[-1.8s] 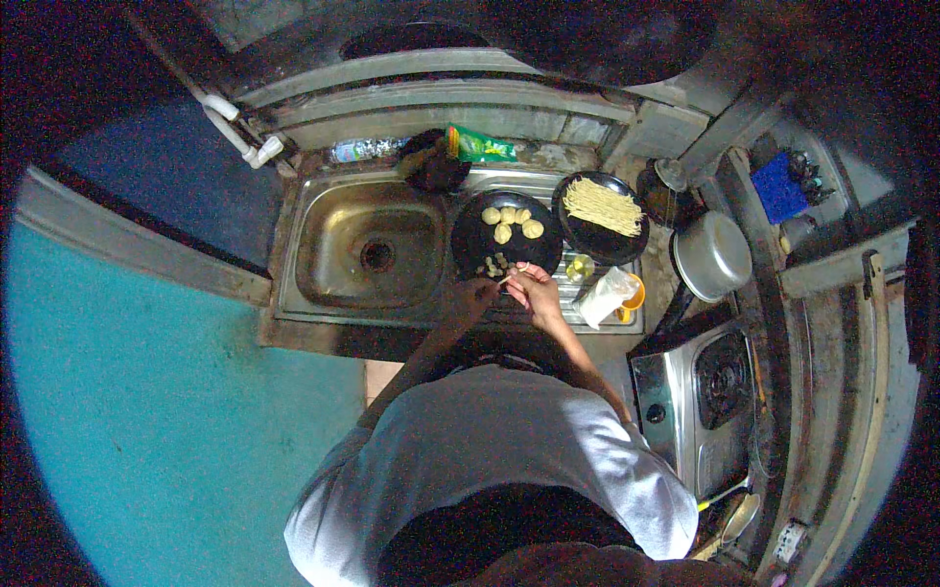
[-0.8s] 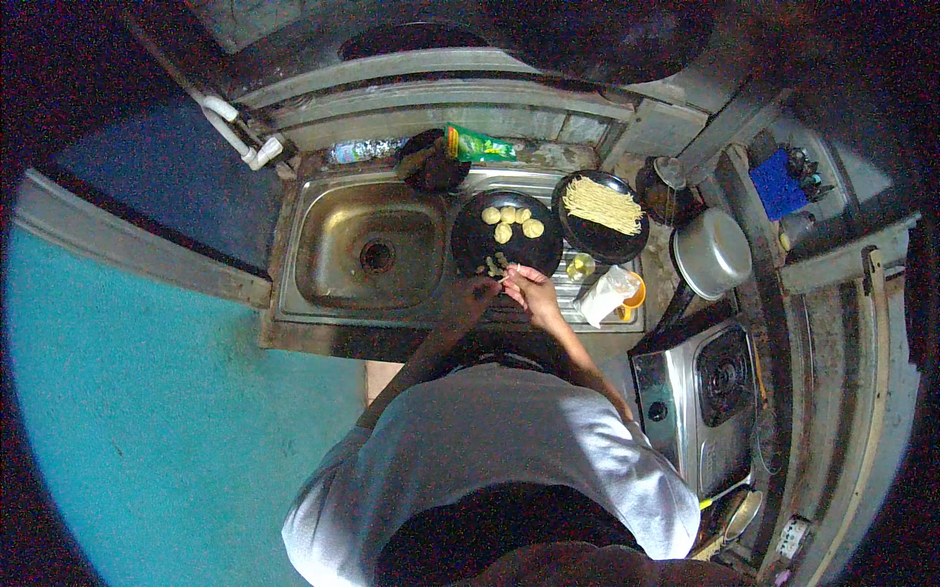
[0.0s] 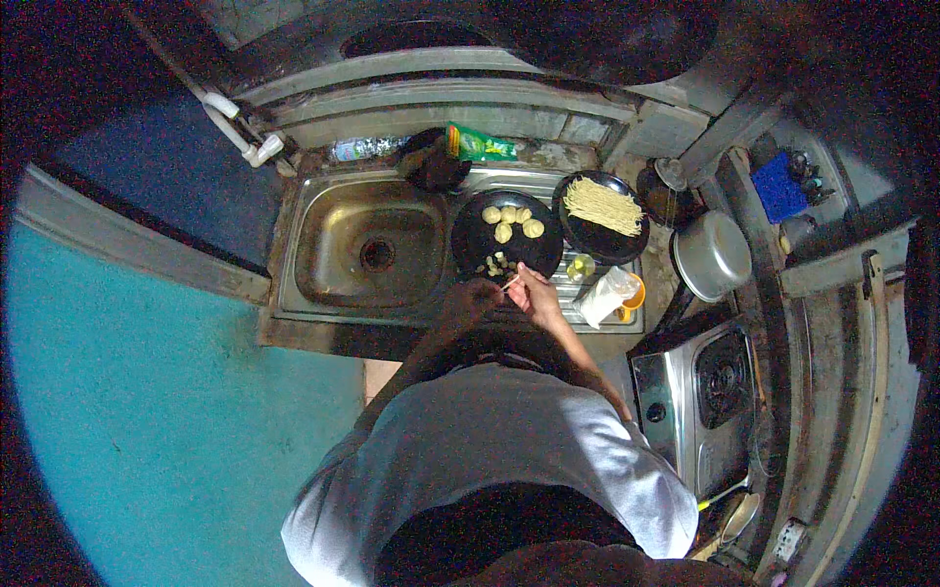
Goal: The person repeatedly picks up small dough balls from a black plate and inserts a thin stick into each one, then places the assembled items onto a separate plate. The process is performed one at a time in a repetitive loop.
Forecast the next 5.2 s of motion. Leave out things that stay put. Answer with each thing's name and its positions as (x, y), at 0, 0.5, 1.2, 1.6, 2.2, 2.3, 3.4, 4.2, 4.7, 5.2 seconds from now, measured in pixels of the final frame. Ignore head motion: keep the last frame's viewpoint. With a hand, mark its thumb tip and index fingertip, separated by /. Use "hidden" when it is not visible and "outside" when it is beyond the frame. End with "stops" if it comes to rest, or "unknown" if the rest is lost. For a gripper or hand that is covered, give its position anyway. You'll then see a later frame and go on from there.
thin dough strand: (508, 285) (498, 284) (494, 286) (500, 289) (491, 282) (494, 281) (489, 279) (494, 280) stops
left hand: (499, 297)/(496, 293) (494, 292)/(494, 288) (493, 296)/(494, 280) (493, 303)/(491, 289) (496, 287)/(487, 277) (497, 289)/(489, 282) (484, 280)/(479, 264) (485, 277)/(476, 262) (478, 271)/(486, 267) (477, 267)/(494, 275)
right hand: (521, 267)/(512, 272) (516, 267)/(502, 277) (503, 286)/(497, 283) (514, 274)/(508, 278) (505, 275)/(498, 276) (506, 277)/(500, 276) (501, 281)/(493, 286) (500, 290)/(495, 286) (504, 277)/(501, 272) (507, 273)/(504, 268)

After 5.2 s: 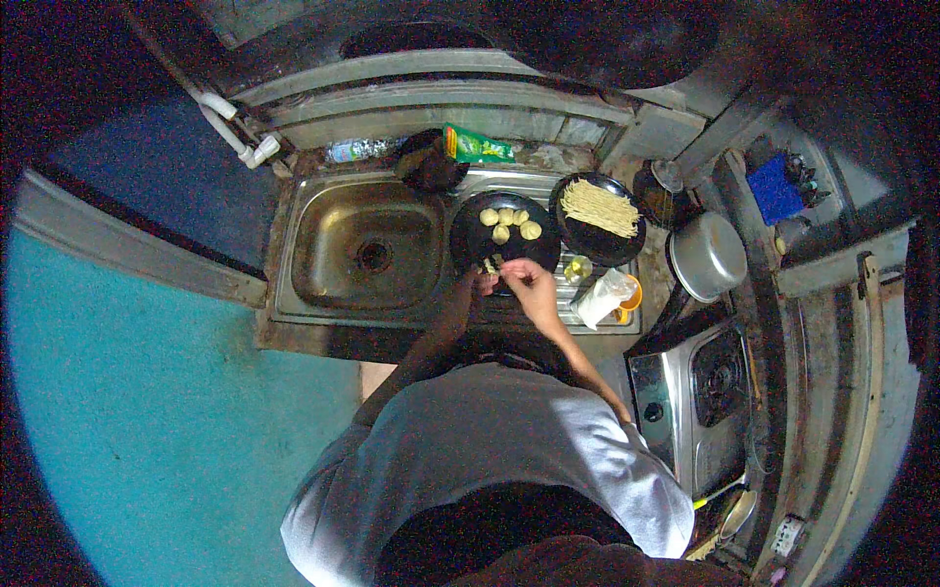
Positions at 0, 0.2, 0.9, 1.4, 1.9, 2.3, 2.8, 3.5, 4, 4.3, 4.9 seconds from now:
left hand: (476, 269)/(492, 277) (480, 273)/(492, 281) (486, 276)/(494, 284) (494, 292)/(494, 293) (492, 296)/(488, 290) (488, 297)/(481, 287) (488, 288)/(482, 279) (493, 295)/(489, 285) (482, 287)/(490, 288) (488, 288)/(500, 282) (490, 304)/(492, 283)
right hand: (506, 275)/(504, 270) (495, 291)/(494, 282) (498, 282)/(490, 282) (502, 280)/(494, 281) (506, 277)/(499, 279) (512, 273)/(501, 272) (503, 282)/(498, 278) (506, 276)/(500, 274) (503, 291)/(510, 292) (497, 294)/(498, 282) (496, 297)/(499, 292)

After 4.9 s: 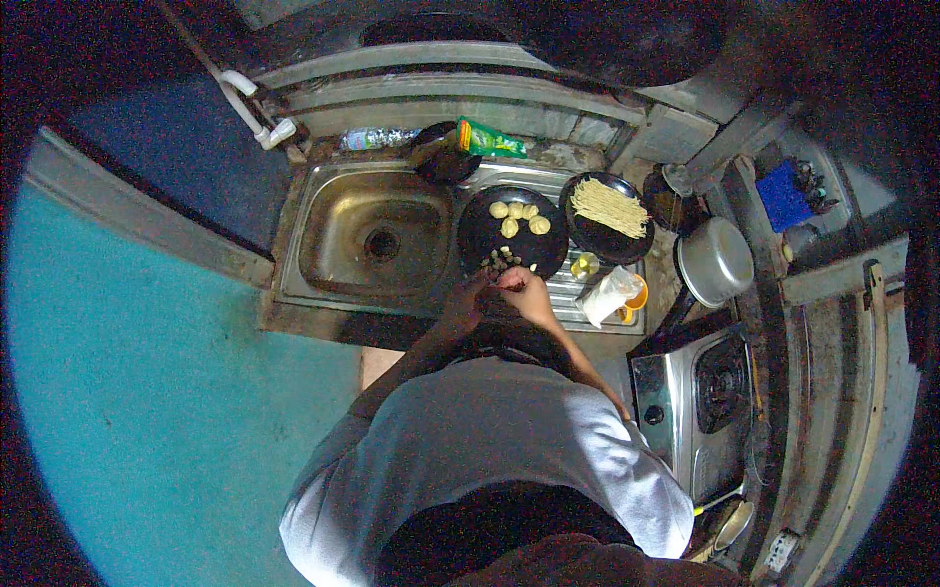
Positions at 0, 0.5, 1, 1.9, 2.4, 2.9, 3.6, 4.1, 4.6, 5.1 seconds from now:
thin dough strand: (495, 279) (505, 266) (558, 235) (613, 219) (617, 226) (614, 228) hidden hidden hidden hidden
left hand: (494, 297)/(497, 275) (486, 276)/(496, 278) (484, 284)/(489, 296) (481, 287)/(487, 296) (485, 285)/(486, 298) (483, 286)/(485, 300) (476, 284)/(481, 289) (468, 234)/(490, 236) (505, 247)/(522, 244) (495, 217)/(508, 211)
right hand: (501, 290)/(503, 284) (521, 269)/(515, 262) (575, 230)/(570, 220) (624, 211)/(630, 210) (644, 224)/(646, 224) (643, 232)/(647, 235) (532, 271)/(535, 270) (487, 288)/(483, 275) (543, 190)/(503, 192) (515, 221)/(497, 222)

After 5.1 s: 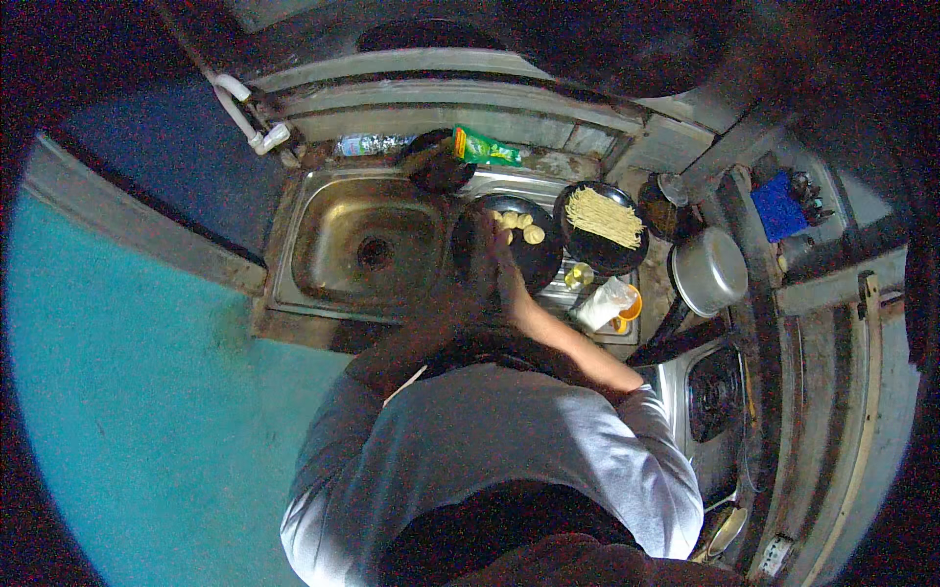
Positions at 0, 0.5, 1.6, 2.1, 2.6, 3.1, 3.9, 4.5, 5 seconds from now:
small dough piece / thin strand: hidden (521, 253) (512, 280) (503, 273) (513, 276) (507, 278) (507, 287) (508, 284) (493, 294)
left hand: (493, 227)/(506, 221) (517, 264)/(520, 257) (508, 298)/(500, 288) (506, 281)/(502, 275) (509, 288)/(505, 286) (492, 275)/(503, 276) (498, 298)/(497, 290) (499, 294)/(499, 297) (490, 286)/(493, 287)
right hand: (513, 233)/(494, 232) (535, 218)/(508, 226) (526, 264)/(522, 255) (511, 271)/(509, 258) (521, 264)/(522, 252) (524, 265)/(519, 265) (516, 277)/(509, 276) (521, 273)/(521, 266) (509, 281)/(498, 285)

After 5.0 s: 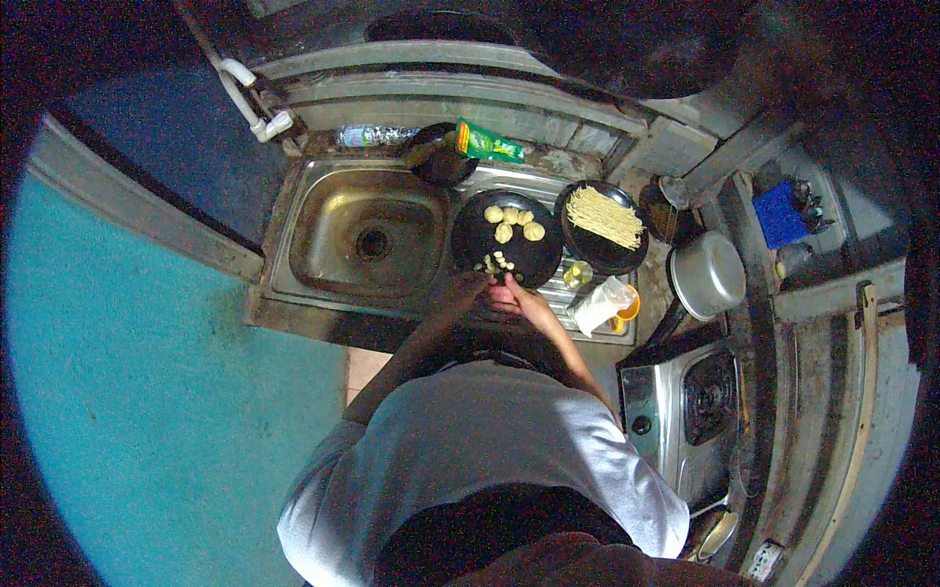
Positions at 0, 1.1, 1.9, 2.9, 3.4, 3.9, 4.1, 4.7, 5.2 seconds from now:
left hand: (487, 282)/(491, 283) (490, 295)/(487, 272) (493, 305)/(489, 294) (496, 296)/(494, 292) (493, 289)/(502, 285) (496, 308)/(488, 280) (496, 313)/(492, 287) (489, 301)/(483, 295) (496, 289)/(491, 282)
right hand: (507, 277)/(496, 281) (494, 291)/(489, 290) (516, 278)/(509, 280) (510, 283)/(506, 282) (507, 283)/(492, 293) (499, 290)/(490, 288) (505, 275)/(484, 281) (513, 278)/(507, 276) (504, 282)/(499, 280)

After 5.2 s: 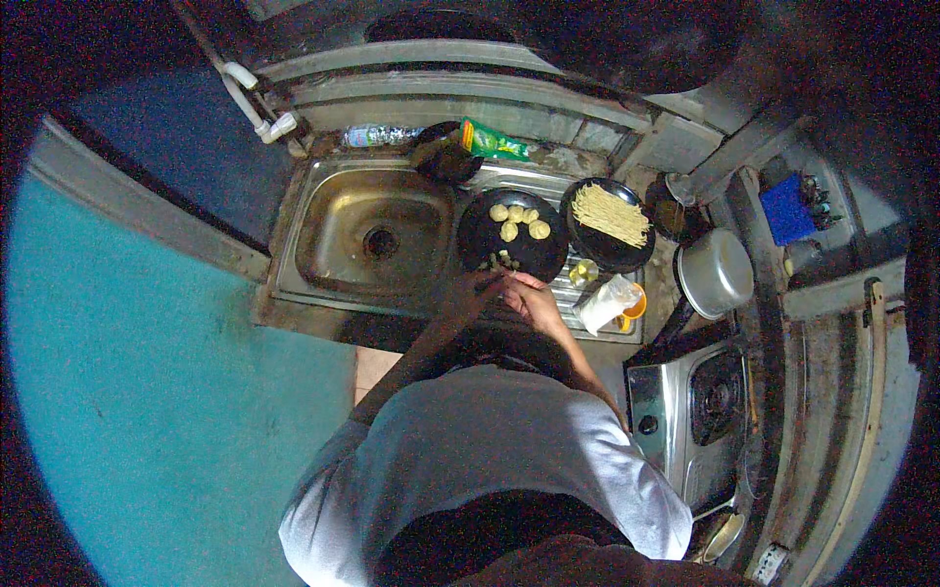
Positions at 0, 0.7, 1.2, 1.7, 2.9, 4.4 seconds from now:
small dough piece / thin strand: (501, 280) (499, 280) (497, 285) (506, 275) (580, 223) (617, 238)
left hand: (501, 287)/(496, 280) (490, 294)/(485, 287) (495, 268)/(495, 265) (499, 283)/(494, 276) (476, 285)/(470, 266) (459, 296)/(449, 274)
right hand: (510, 280)/(505, 278) (521, 269)/(513, 266) (506, 284)/(503, 262) (514, 272)/(511, 267) (596, 210)/(593, 205) (638, 231)/(644, 234)

